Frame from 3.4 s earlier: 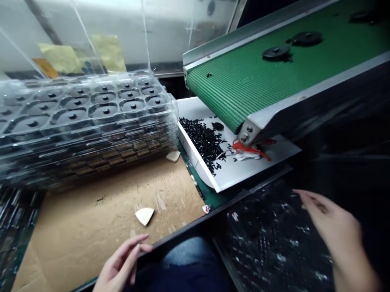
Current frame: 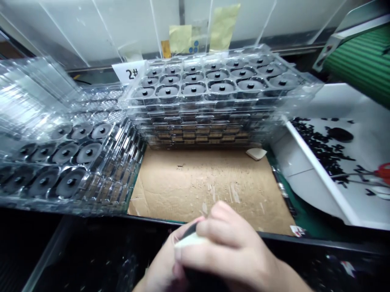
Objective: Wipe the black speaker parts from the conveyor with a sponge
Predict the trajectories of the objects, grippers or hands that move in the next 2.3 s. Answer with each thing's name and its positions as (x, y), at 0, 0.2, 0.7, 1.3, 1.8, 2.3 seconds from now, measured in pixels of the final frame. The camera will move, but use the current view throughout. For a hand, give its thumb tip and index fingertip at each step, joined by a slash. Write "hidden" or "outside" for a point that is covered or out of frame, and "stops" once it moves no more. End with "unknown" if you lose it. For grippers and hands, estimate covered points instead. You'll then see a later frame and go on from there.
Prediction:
black speaker part: (196, 249) (195, 252) (208, 251) (196, 249) (199, 236) (226, 236)
white triangular sponge: (190, 242) (217, 207) (241, 219) (230, 205) (214, 199) (220, 196)
right hand: (210, 249)/(188, 241) (223, 212)/(208, 202) (246, 226)/(231, 211) (234, 208)/(220, 199) (219, 206)/(215, 191) (210, 260)/(221, 213)

